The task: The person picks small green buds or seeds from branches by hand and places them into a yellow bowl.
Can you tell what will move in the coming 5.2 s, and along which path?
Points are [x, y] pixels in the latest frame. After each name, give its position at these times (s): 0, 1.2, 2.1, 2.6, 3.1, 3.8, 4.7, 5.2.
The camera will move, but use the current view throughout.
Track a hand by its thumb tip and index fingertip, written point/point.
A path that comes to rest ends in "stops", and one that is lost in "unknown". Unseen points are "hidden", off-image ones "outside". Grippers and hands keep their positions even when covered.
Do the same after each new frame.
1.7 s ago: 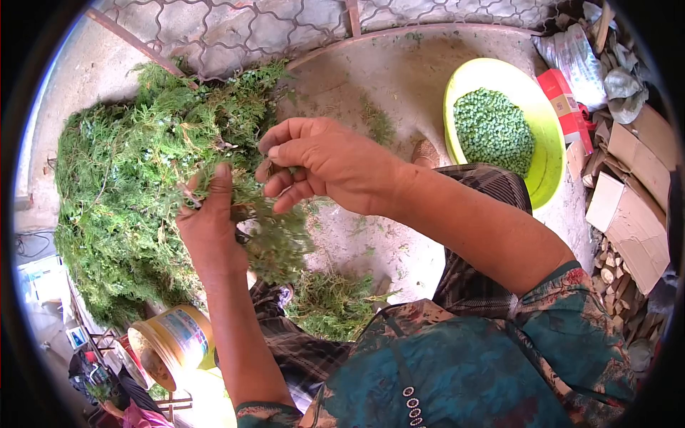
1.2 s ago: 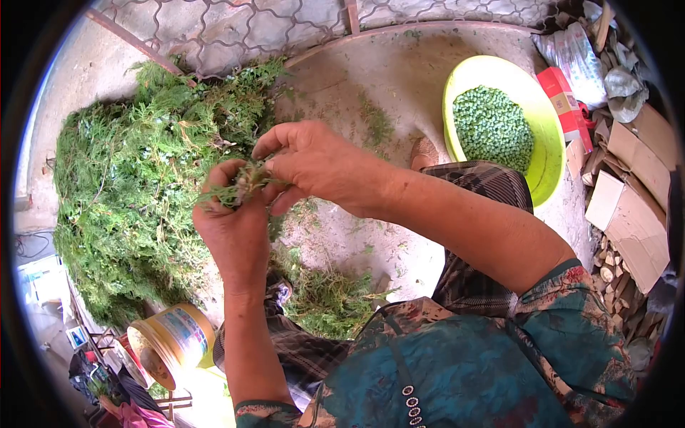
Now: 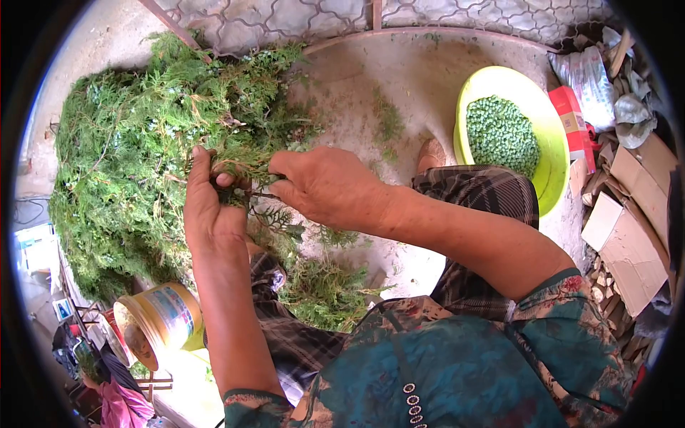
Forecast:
green cypress branch with buds: [255, 184] [240, 178] [236, 184] [235, 180] [243, 174] [248, 170] [248, 177] [235, 185]
left hand: [196, 144]/[208, 155] [167, 150]/[185, 143] [173, 159]/[181, 156] [174, 160]/[190, 154] [190, 159]/[208, 154] [199, 164]/[220, 147] [206, 164]/[223, 154] [199, 156]/[220, 146]
right hand: [276, 193]/[288, 177] [262, 222]/[274, 260] [241, 263]/[247, 263] [252, 179]/[265, 197] [256, 191]/[260, 184] [259, 199]/[245, 177] [251, 183]/[254, 176] [244, 197]/[245, 188]

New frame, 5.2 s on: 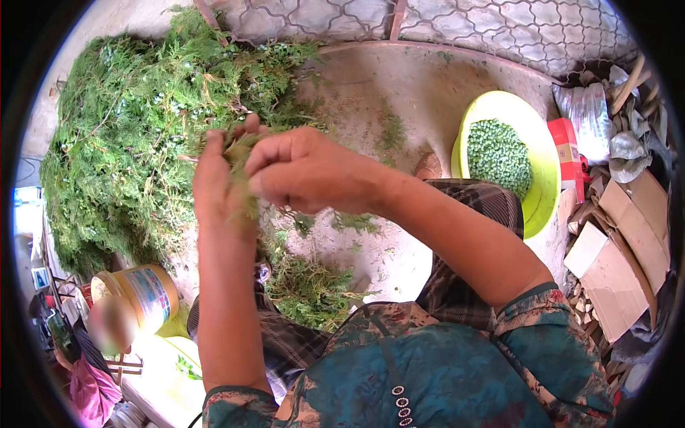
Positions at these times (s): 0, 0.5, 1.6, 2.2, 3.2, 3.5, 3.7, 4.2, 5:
green cypress branch with buds: [248, 166] [292, 164] [296, 120] [334, 182] [326, 176] [334, 203] [330, 195] [327, 187] [321, 173]
handful of green buds: hidden hidden hidden hidden [315, 91] [335, 84] [347, 80] [328, 89] [356, 89]
left hand: [212, 132]/[236, 126] [207, 129]/[224, 121] [240, 137]/[137, 81] [307, 155]/[306, 156] [295, 139]/[296, 146] [288, 145]/[290, 159] [284, 135]/[288, 137] [298, 141]/[300, 160] [261, 118]/[274, 125]
right hand: [261, 177]/[261, 169] [525, 162]/[528, 157] [311, 123]/[316, 139] [314, 107]/[319, 126] [286, 113]/[292, 100] [377, 24]/[378, 25] [355, 44]/[334, 65] [292, 83]/[307, 99] [336, 53]/[332, 77]

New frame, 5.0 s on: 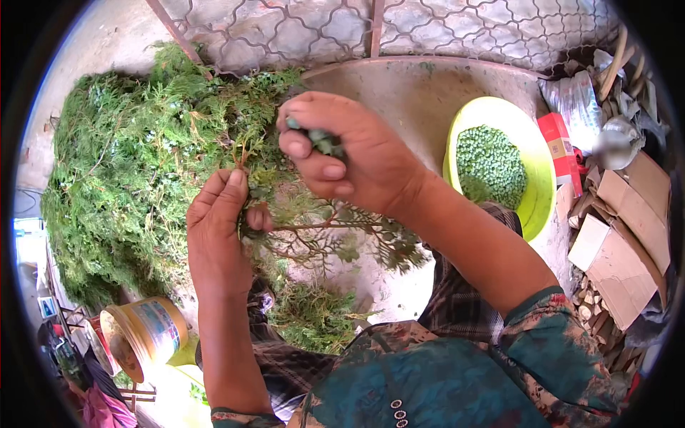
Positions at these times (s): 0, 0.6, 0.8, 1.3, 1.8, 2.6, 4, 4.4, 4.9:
green cypress branch with buds: [300, 219] [284, 210] [295, 217] [301, 218] [259, 199] [230, 252] [272, 264] [232, 261] [222, 257]
handful of green buds: [319, 139] [302, 181] [298, 193] hidden hidden [446, 67] hidden hidden hidden
left hand: [237, 173]/[251, 176] [248, 171]/[260, 177] [248, 173]/[256, 174] [245, 177]/[252, 174] [224, 180]/[233, 178] [203, 166]/[213, 172] [275, 172]/[277, 190] [216, 169]/[222, 184] [195, 170]/[208, 183]
right hand: [295, 106]/[295, 130] [262, 184]/[271, 193] [271, 176]/[277, 188] [250, 188]/[259, 194] [253, 187]/[271, 196] [445, 27]/[439, 37] [512, 129]/[520, 122] [497, 205]/[505, 197] [477, 242]/[481, 245]

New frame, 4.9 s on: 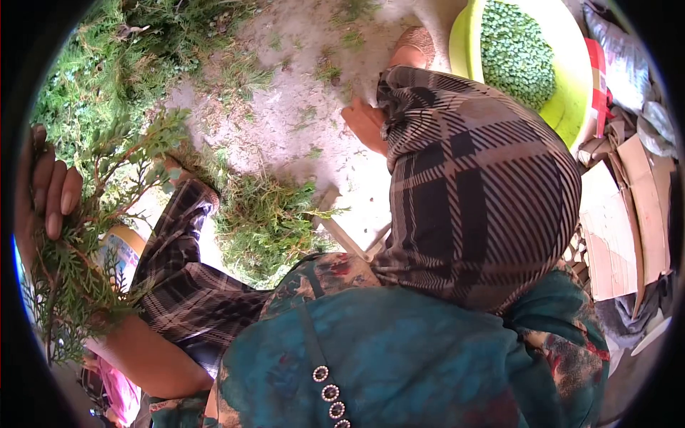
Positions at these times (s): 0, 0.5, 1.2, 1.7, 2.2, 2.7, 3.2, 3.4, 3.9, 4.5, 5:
green cypress branch with buds: [91, 235] [68, 269] [47, 317] [47, 214] hidden hidden hidden hidden hidden hidden hidden
right hand: [485, 146]/[488, 150] [493, 120]/[484, 130] unknown

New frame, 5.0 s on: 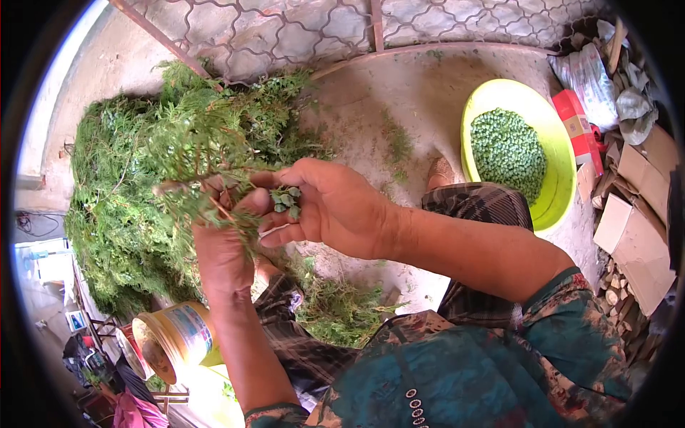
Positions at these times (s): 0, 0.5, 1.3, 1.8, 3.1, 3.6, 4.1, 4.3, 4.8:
green cypress branch with buds: [205, 177] [220, 170] [217, 165] [198, 173] [219, 182] [254, 189] [235, 199] [240, 196] [259, 185]
handful of green buds: [286, 200] [293, 202] [317, 195] hidden hidden hidden [305, 186] hidden hidden
left hand: [256, 189]/[245, 172] [256, 188]/[241, 178] [209, 191]/[223, 184] [193, 195]/[206, 195] [212, 175]/[221, 175] [243, 180]/[247, 176] [237, 178]/[243, 178] [230, 181]/[231, 185] [238, 177]/[245, 180]
right hand: [283, 170]/[259, 188] [274, 170]/[275, 194] [280, 157]/[296, 192] [271, 199]/[283, 191] [268, 164]/[281, 170] [265, 182]/[266, 183] [277, 167]/[270, 183] [261, 191]/[265, 209] [276, 160]/[274, 169]

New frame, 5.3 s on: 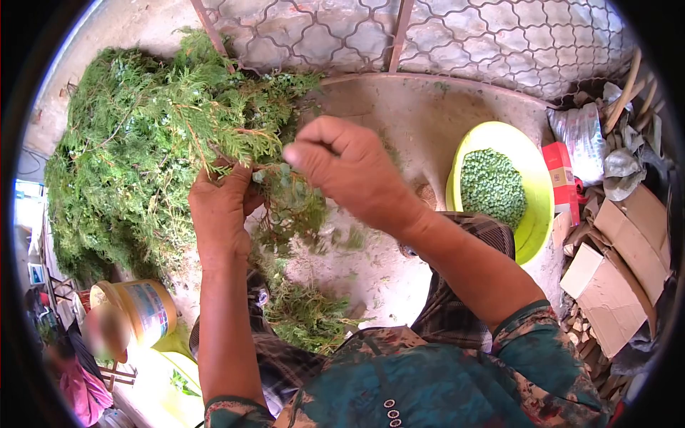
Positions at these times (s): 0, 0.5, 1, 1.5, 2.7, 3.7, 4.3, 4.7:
green cypress branch with buds: [246, 160] [245, 162] [247, 158] [258, 168] [272, 161] [247, 180] stops
left hand: [246, 157]/[240, 161] [246, 155]/[240, 161] [243, 155]/[240, 165] [235, 155]/[233, 161] [253, 161]/[252, 163] [216, 157]/[217, 163] [203, 157]/[205, 169] [199, 156]/[202, 163]
right hand: [295, 151]/[299, 156] [278, 150]/[284, 168] [272, 181]/[281, 165] [387, 106]/[371, 103] [296, 193]/[300, 192] [310, 148]/[313, 165] [288, 189]/[299, 188] [313, 158]/[311, 167]

